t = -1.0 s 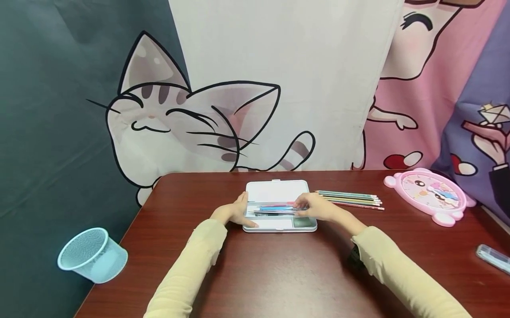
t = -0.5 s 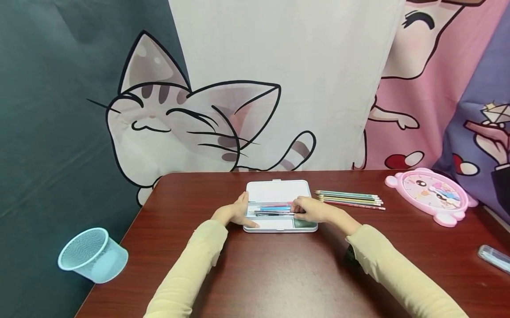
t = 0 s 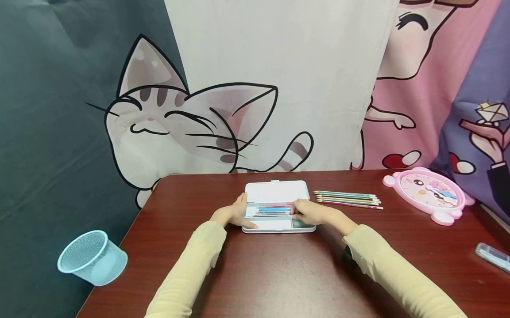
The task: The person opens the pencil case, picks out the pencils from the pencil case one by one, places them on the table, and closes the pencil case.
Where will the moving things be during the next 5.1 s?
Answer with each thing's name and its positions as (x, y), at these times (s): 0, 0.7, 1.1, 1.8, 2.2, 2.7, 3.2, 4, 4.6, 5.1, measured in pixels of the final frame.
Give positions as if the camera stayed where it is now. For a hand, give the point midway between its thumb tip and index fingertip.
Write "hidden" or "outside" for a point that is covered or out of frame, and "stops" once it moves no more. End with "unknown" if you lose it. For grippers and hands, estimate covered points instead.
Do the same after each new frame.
dark patterned pencil: (277, 215) (279, 208) (317, 198) (346, 207) (347, 207) (352, 208) (359, 210) stops
right hand: (293, 217) (298, 211) (334, 204) (366, 211) (364, 212) (324, 200) (308, 200) (310, 189) unknown

